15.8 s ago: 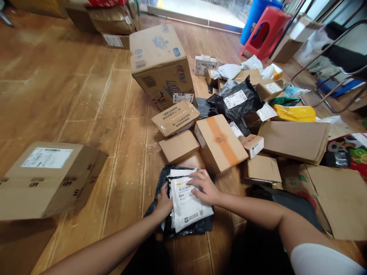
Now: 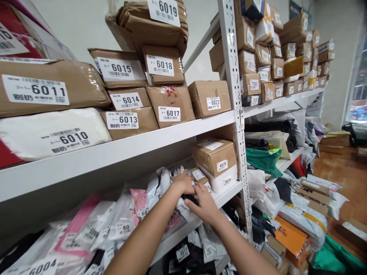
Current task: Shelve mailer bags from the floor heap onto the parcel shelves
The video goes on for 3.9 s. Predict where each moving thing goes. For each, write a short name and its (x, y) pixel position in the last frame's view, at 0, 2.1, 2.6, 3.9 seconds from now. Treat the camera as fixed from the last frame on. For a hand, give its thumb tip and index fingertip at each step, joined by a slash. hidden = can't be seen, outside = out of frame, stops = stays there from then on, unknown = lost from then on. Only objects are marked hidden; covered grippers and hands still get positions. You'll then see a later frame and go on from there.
stack of white, grey and black mailer bags: (185, 192) (155, 217) stops
bunch of white and pink mailer bags: (66, 241) hidden outside outside
right hand: (187, 203)/(189, 189) outside/(91, 261) outside/(98, 254) outside/(106, 266)

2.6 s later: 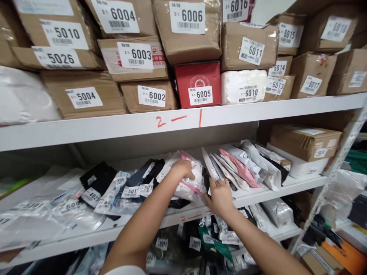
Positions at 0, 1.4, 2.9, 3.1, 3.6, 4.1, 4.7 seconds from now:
left hand: (193, 180)/(191, 170) (212, 156)/(208, 153) (142, 175)/(134, 178) (140, 176)/(134, 181) (140, 195)/(146, 187) (142, 189)/(142, 181) (181, 200)/(178, 178)
right hand: (206, 192)/(209, 179) (225, 197)/(227, 185) (205, 196)/(208, 183) (163, 225)/(151, 218) (169, 193)/(184, 165) (183, 167)/(189, 161) (188, 181)/(195, 164)

